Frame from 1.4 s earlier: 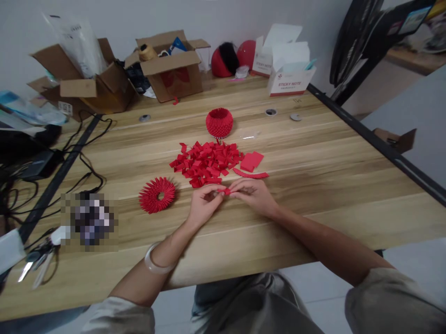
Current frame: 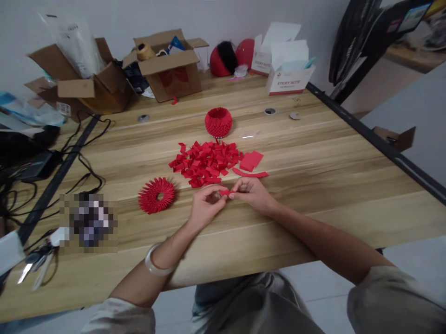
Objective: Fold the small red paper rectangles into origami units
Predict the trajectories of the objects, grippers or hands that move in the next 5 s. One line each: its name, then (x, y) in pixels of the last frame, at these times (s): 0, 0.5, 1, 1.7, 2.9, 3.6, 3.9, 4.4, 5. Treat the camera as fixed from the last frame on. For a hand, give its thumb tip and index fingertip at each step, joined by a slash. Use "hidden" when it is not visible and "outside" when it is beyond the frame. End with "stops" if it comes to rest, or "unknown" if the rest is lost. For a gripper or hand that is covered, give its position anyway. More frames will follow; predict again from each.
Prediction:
left hand: (226, 197)/(227, 191) (228, 195)/(217, 186) (227, 197)/(218, 190) (225, 192)/(214, 189) (229, 195)/(219, 194) (230, 196)/(218, 197) (228, 195)/(226, 193) stops
right hand: (229, 197)/(235, 192) (227, 199)/(235, 193) (229, 197)/(230, 196) (234, 200)/(226, 202) (228, 196)/(229, 196) (228, 197)/(230, 199) (228, 196)/(230, 199) (230, 194)/(232, 190) (231, 191)/(233, 188)

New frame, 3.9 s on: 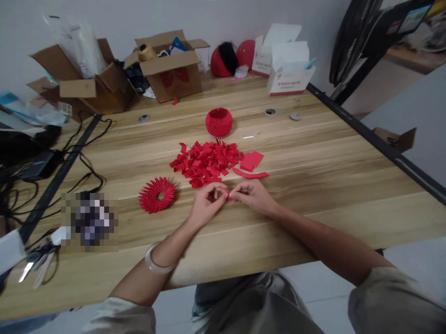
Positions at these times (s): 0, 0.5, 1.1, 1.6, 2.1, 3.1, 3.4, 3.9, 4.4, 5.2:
right hand: (229, 196)/(231, 199) (231, 194)/(233, 190) (232, 191)/(234, 188) (231, 195)/(232, 189) (230, 196)/(231, 192) (230, 196)/(232, 196) (231, 197)/(229, 201) (232, 198)/(227, 201) (230, 197)/(232, 200) (231, 198)/(231, 198)

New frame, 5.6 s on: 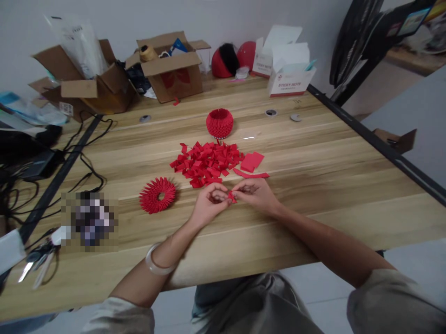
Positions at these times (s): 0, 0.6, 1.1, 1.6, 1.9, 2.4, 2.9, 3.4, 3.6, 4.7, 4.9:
left hand: (234, 203)/(228, 193) (231, 202)/(233, 198) (231, 204)/(234, 200) (230, 203)/(232, 199) (231, 203)/(234, 200) (231, 205)/(235, 202) (230, 201)/(234, 199) (227, 199)/(231, 198) (229, 200)/(231, 201) (229, 195)/(226, 196) (229, 198)/(225, 199)
right hand: (232, 195)/(231, 195) (233, 195)/(235, 193) (234, 198)/(238, 189) (235, 197)/(235, 189) (235, 198)/(238, 189) (234, 199)/(241, 191) (233, 199)/(241, 190) (231, 196)/(235, 192) (231, 200)/(235, 192) (230, 197)/(232, 195) (230, 199)/(232, 198)

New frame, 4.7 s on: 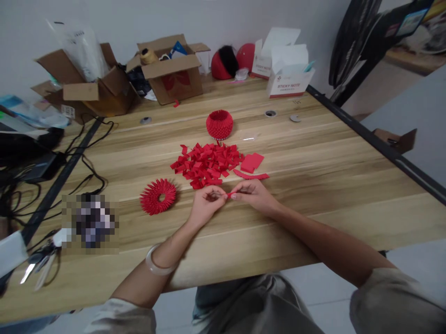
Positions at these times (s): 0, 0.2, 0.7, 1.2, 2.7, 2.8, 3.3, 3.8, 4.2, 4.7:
small red paper rectangle: (231, 195) (228, 197) (230, 195) (218, 189) (226, 188) (226, 189) (227, 190) (228, 193) (229, 196) hidden
curved strip of nested red origami units: (251, 177) (251, 177) (251, 177) (249, 179) (246, 194) (248, 198) (246, 196) (243, 193) (242, 195) (239, 179)
left hand: (229, 196)/(226, 196) (229, 198)/(225, 200) (231, 199)/(230, 195) (220, 186)/(219, 185) (225, 193)/(223, 189) (225, 193)/(223, 190) (226, 194)/(225, 190) (227, 196)/(228, 193) (227, 199)/(230, 198) (215, 186)/(214, 179)
right hand: (230, 198)/(232, 196) (230, 200)/(232, 199) (231, 198)/(234, 196) (243, 181)/(235, 179) (236, 187)/(231, 186) (235, 188)/(231, 188) (234, 191)/(231, 190) (234, 194)/(230, 193) (232, 197)/(233, 197) (240, 185)/(232, 184)

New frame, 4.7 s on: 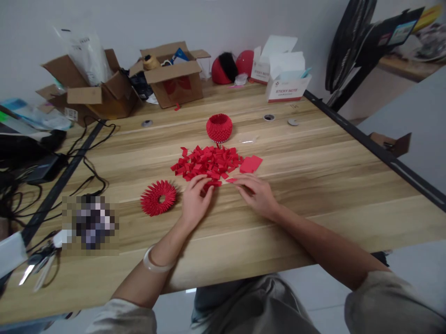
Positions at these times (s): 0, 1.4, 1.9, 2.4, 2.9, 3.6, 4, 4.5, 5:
small red paper rectangle: (213, 184) (223, 193) (224, 194) (224, 196) (224, 194) (228, 198) stops
left hand: (214, 187)/(214, 181) (225, 194)/(222, 188) (228, 197)/(224, 190) (231, 200)/(226, 192) (229, 200)/(222, 191) (230, 199)/(225, 194) stops
right hand: (239, 187)/(231, 185) (231, 199)/(227, 197) (230, 196)/(230, 197) (230, 196)/(233, 195) (229, 201)/(228, 193) (230, 195)/(232, 195) (233, 199)/(225, 201) (232, 202)/(224, 203) (229, 197)/(230, 199)

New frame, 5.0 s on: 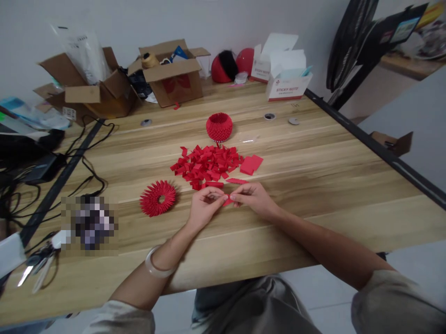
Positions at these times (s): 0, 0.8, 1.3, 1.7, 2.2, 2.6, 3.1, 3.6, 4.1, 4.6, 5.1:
small red paper rectangle: (228, 200) (227, 201) (227, 191) (227, 192) (226, 192) (228, 193) (228, 194) (227, 195) (227, 195) (232, 198) (232, 202)
left hand: (228, 198)/(224, 195) (228, 197)/(221, 196) (227, 198)/(221, 196) (228, 197)/(228, 196) (228, 198)/(226, 194) (229, 199)/(227, 196) (231, 199)/(228, 197) (229, 197)/(227, 193) (229, 197)/(227, 193) (233, 204)/(230, 200) (231, 204)/(232, 201)

